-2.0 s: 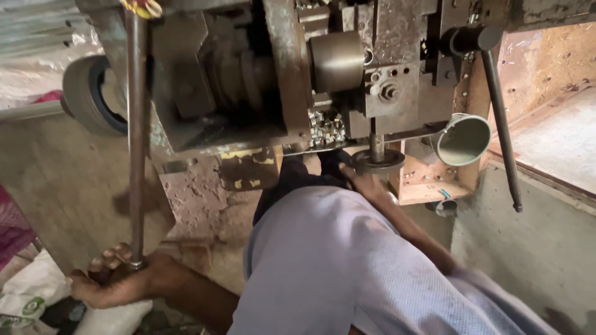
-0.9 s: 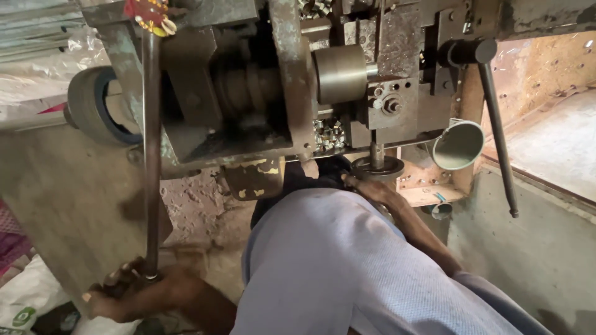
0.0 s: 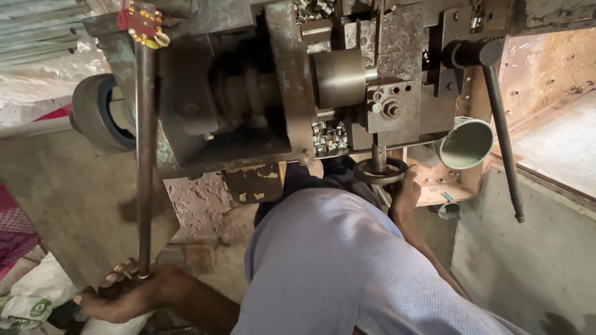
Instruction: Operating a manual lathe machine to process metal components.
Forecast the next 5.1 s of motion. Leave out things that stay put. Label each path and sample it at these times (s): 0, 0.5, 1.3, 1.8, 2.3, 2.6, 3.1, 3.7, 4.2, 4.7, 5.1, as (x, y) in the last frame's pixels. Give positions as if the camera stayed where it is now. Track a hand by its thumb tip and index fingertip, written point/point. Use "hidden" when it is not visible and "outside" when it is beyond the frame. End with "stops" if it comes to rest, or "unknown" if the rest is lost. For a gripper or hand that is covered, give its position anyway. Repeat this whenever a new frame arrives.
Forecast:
long steel lever: (145, 156) (140, 148) (142, 146) (145, 142) (141, 148) stops
left hand: (79, 302)/(91, 282) (75, 297)/(98, 280) (79, 296)/(95, 275) (82, 295)/(107, 276) (75, 302)/(85, 276) (77, 299)/(88, 275) (80, 301)/(90, 273) (80, 295)/(85, 273) (109, 274)/(80, 294) (100, 275)/(80, 282) (102, 283)/(85, 282)
right hand: (415, 166)/(390, 168) (425, 161)/(402, 182) (393, 178)/(388, 179) (357, 174)/(357, 171) (360, 183)/(359, 176) (416, 162)/(390, 171) (423, 156)/(400, 177) (391, 176)/(387, 180) (351, 173)/(353, 178) (365, 177)/(360, 177) (421, 159)/(396, 177)

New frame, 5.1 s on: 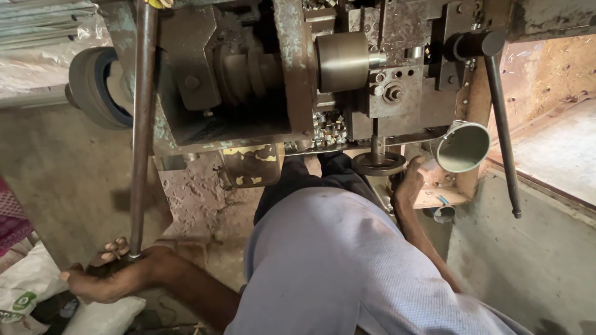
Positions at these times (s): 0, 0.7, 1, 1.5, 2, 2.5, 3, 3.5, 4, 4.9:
long steel lever: (143, 128) (145, 124) (146, 125) (148, 126) (145, 131) (149, 128) (150, 123) (159, 126) (149, 127) (149, 132)
left hand: (96, 264)/(78, 264) (90, 284)/(83, 257) (99, 269)/(91, 270) (91, 279)/(82, 261) (100, 271)/(79, 271) (94, 288)/(89, 260) (85, 280)/(90, 255) (132, 246)/(98, 271) (84, 287)/(87, 259) (79, 285)/(89, 261)
right hand: (422, 158)/(396, 176) (372, 166)/(371, 164) (357, 178)/(358, 185) (376, 175)/(371, 182) (405, 161)/(385, 167) (427, 158)/(399, 173) (363, 166)/(365, 168) (367, 168)/(365, 165) (383, 166)/(385, 158) (430, 159)/(397, 168)

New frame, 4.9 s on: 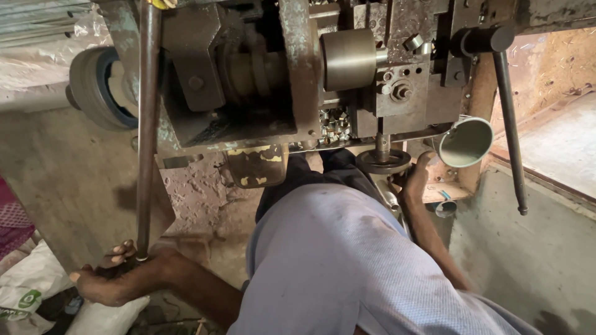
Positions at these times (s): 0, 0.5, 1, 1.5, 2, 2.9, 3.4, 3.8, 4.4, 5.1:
left hand: (79, 286)/(89, 261) (101, 260)/(89, 265) (84, 281)/(105, 262) (79, 284)/(97, 261) (89, 286)/(98, 264) (84, 285)/(107, 264) (93, 282)/(117, 265) (99, 258)/(88, 267) (83, 285)/(95, 263) (88, 285)/(97, 261)
right hand: (433, 155)/(399, 164) (375, 165)/(371, 164) (370, 182)/(368, 177) (370, 179)/(370, 178) (405, 164)/(386, 176) (366, 164)/(364, 172) (362, 174)/(359, 173) (363, 174)/(361, 180) (419, 160)/(392, 167) (395, 165)/(384, 166)

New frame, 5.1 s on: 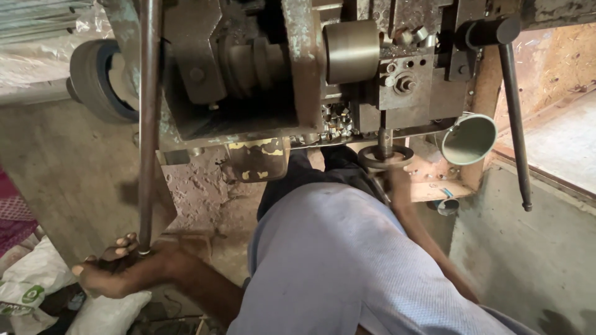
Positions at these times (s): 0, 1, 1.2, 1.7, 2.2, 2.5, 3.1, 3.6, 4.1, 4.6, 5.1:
left hand: (87, 279)/(96, 256) (88, 268)/(88, 256) (81, 275)/(95, 255) (78, 280)/(98, 256) (85, 280)/(99, 257) (99, 258)/(97, 257) (89, 270)/(113, 252) (88, 277)/(95, 258) (80, 280)/(97, 256) (78, 279)/(103, 259) (119, 243)/(90, 263)
right hand: (395, 162)/(385, 163) (380, 173)/(374, 180) (378, 162)/(375, 154) (430, 152)/(400, 167) (424, 152)/(400, 173) (373, 160)/(373, 161) (367, 166)/(362, 162) (370, 169)/(369, 164) (430, 154)/(404, 172) (377, 161)/(373, 163) (360, 170)/(363, 167)

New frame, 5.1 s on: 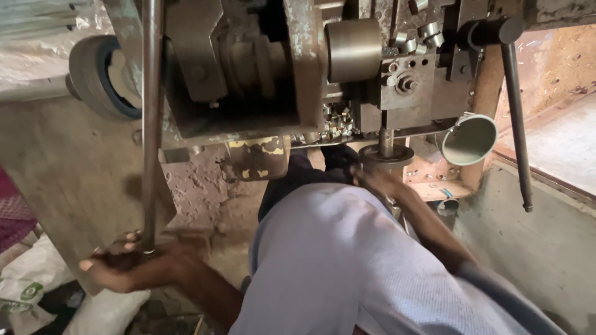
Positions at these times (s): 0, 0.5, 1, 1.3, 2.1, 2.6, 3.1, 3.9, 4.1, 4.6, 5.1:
left hand: (122, 243)/(93, 263) (81, 272)/(101, 251) (85, 271)/(107, 259) (88, 265)/(97, 253) (83, 271)/(116, 253) (106, 252)/(88, 262) (99, 254)/(89, 261) (92, 273)/(97, 258) (88, 272)/(101, 255) (103, 266)/(112, 260) (77, 272)/(105, 251)
right hand: (363, 172)/(366, 169) (393, 172)/(387, 174) (418, 158)/(394, 164) (433, 154)/(402, 169) (398, 171)/(394, 168) (363, 169)/(365, 168) (368, 169)/(370, 168) (423, 156)/(403, 176) (361, 164)/(365, 164) (362, 175)/(366, 163) (392, 171)/(387, 175)

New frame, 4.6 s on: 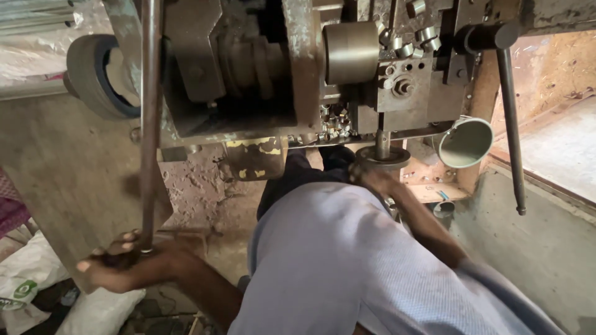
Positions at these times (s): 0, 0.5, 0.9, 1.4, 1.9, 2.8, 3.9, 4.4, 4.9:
left hand: (97, 267)/(106, 261) (70, 273)/(98, 252) (68, 277)/(105, 260) (83, 272)/(83, 259) (85, 268)/(98, 253) (76, 273)/(99, 255) (91, 270)/(97, 257) (80, 271)/(103, 252) (113, 246)/(88, 258)
right hand: (359, 177)/(363, 165) (389, 173)/(383, 177) (405, 160)/(384, 170) (429, 152)/(399, 164) (367, 164)/(367, 167) (388, 172)/(379, 175) (424, 156)/(399, 170) (390, 174)/(383, 176) (360, 176)/(359, 173)

